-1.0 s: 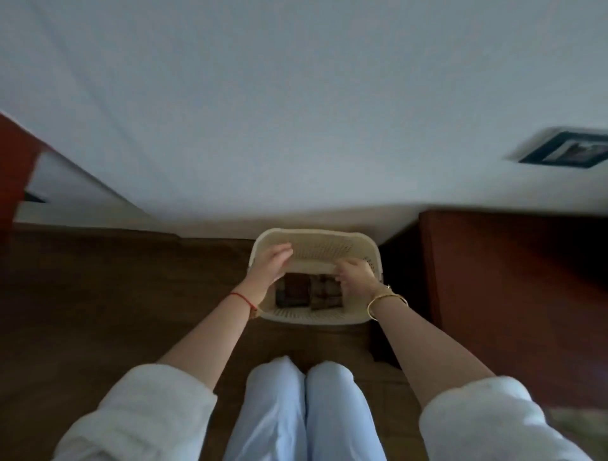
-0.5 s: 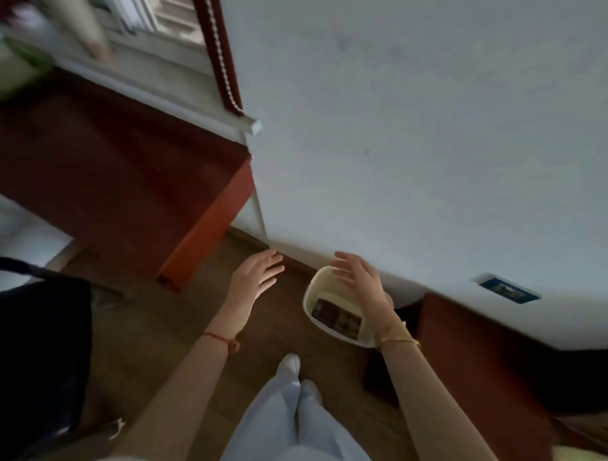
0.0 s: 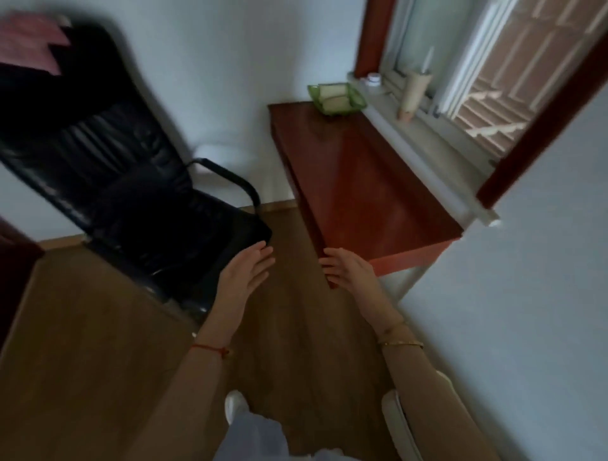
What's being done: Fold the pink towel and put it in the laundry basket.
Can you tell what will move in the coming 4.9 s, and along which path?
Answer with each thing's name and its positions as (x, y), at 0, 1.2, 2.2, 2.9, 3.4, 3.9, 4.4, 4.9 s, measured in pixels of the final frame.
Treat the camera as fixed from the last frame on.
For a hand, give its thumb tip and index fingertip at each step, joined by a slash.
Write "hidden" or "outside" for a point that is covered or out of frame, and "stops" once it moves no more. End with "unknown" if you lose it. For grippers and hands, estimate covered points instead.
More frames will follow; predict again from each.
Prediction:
pink floral towel: (30, 42) (30, 42) (34, 44) (224, 128) (323, 166) (356, 199) (350, 212) (345, 217)
left hand: (253, 253)/(265, 246) outside outside (183, 89)/(185, 87) (302, 120)/(304, 121) (344, 161)/(345, 162) (317, 209)/(318, 205) (316, 209)/(306, 209)
right hand: (338, 252)/(323, 255) (61, 43)/(60, 45) (70, 14)/(63, 7) (264, 109)/(261, 99) (377, 141)/(374, 145) (402, 186)/(401, 187) (379, 235)/(377, 237) (353, 194)/(352, 194)

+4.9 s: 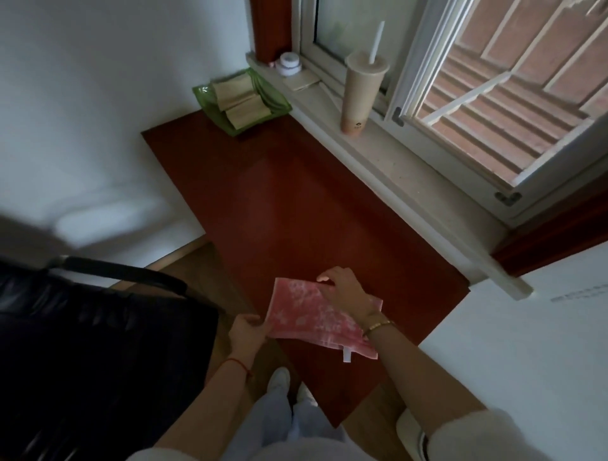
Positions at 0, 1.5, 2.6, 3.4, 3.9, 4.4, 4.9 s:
pink floral towel: (318, 316) (336, 323) (334, 317) (386, 384) outside outside outside
left hand: (274, 323)/(258, 321) (324, 258)/(325, 252) (313, 305)/(304, 294) (366, 359)/(362, 344) outside outside (458, 449)/(465, 454)
right hand: (321, 285)/(318, 279) (385, 274)/(383, 269) (363, 300)/(365, 294) (420, 377)/(431, 373) outside outside outside

